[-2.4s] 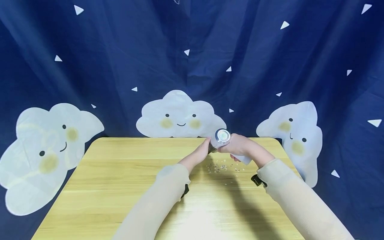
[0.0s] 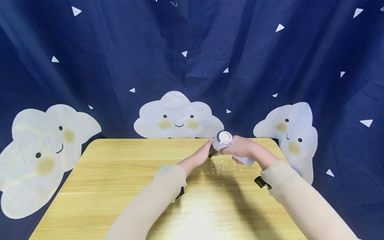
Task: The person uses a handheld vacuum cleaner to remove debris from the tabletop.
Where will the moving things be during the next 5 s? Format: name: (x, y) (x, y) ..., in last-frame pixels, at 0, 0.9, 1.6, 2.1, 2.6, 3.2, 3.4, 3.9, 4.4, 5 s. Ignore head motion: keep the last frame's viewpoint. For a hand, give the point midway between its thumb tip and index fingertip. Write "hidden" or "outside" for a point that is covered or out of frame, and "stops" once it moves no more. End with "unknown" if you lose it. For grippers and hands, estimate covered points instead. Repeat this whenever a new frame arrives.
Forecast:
white handheld vacuum cleaner: (223, 142) (225, 147) (227, 150) (231, 151) (234, 152) (237, 152) (239, 152) (241, 154) (247, 157) (243, 155)
left hand: (214, 141) (215, 146) (215, 149) (218, 151) (221, 151) (224, 151) unknown
right hand: (222, 156) (224, 160) (226, 165) (230, 166) (234, 166) (237, 167) (239, 167) (242, 167) (247, 171) (242, 168)

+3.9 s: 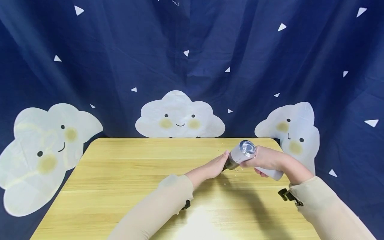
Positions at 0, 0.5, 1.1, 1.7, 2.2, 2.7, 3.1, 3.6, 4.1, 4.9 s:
white handheld vacuum cleaner: (242, 153) (248, 157) (245, 155) (241, 153) (241, 152) (241, 152) (240, 151) (236, 149) (234, 147) (232, 146)
left hand: (230, 152) (234, 156) (231, 154) (227, 152) (228, 151) (228, 150) (226, 150) (223, 147) (220, 146) (221, 144)
right hand: (243, 167) (248, 171) (244, 167) (240, 164) (240, 165) (241, 165) (240, 165) (236, 162) (234, 160) (232, 158)

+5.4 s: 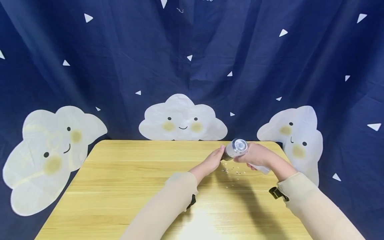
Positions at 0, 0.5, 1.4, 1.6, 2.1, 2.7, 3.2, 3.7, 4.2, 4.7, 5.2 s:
white handheld vacuum cleaner: (236, 149) (239, 150) (240, 152) (240, 151) (241, 152) (244, 154) (244, 156) (247, 157) (250, 159) (252, 163) (254, 166)
left hand: (225, 147) (226, 149) (228, 150) (229, 150) (230, 151) (231, 153) (231, 155) (234, 155) (236, 158) (238, 163) (239, 167)
right hand: (237, 162) (238, 163) (240, 165) (241, 165) (242, 166) (244, 168) (246, 170) (248, 172) (250, 174) (251, 177) (254, 181)

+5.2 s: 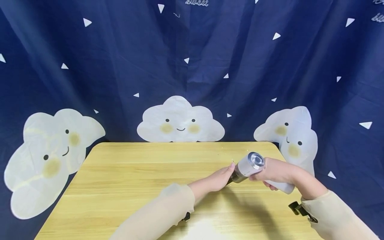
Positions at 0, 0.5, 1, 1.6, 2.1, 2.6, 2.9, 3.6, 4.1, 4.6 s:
white handheld vacuum cleaner: (251, 165) (253, 165) (254, 164) (256, 162) (256, 160) (257, 160) (258, 160) (259, 157) (255, 154) (253, 154)
left hand: (236, 167) (240, 166) (241, 164) (243, 161) (243, 159) (244, 158) (246, 158) (246, 156) (242, 152) (240, 153)
right hand: (250, 180) (253, 180) (255, 179) (256, 177) (257, 175) (258, 175) (260, 176) (260, 172) (255, 167) (252, 167)

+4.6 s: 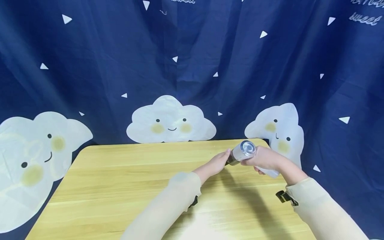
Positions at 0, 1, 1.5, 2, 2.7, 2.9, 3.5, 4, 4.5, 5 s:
white handheld vacuum cleaner: (244, 151) (227, 145) (221, 143) (217, 140) (214, 140) (215, 141) (219, 141) (225, 143) stops
left hand: (231, 151) (215, 145) (210, 141) (205, 138) (201, 138) (202, 138) (208, 139) (215, 141) (216, 141) (215, 137)
right hand: (243, 164) (227, 158) (222, 155) (217, 153) (214, 153) (215, 153) (218, 153) (225, 156) (226, 154) (225, 152)

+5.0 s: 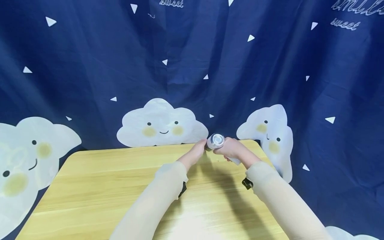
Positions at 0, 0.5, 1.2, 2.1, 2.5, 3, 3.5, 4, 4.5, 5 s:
white handheld vacuum cleaner: (216, 143) (216, 142) (223, 145) (232, 149) (234, 150) (236, 152) (240, 155) (239, 152) (236, 145) (230, 142)
left hand: (207, 139) (207, 138) (215, 144) (223, 147) (225, 147) (226, 149) (230, 150) (230, 149) (228, 143) (225, 140)
right hand: (216, 154) (217, 154) (223, 157) (231, 162) (233, 163) (235, 165) (239, 168) (240, 165) (237, 156) (233, 153)

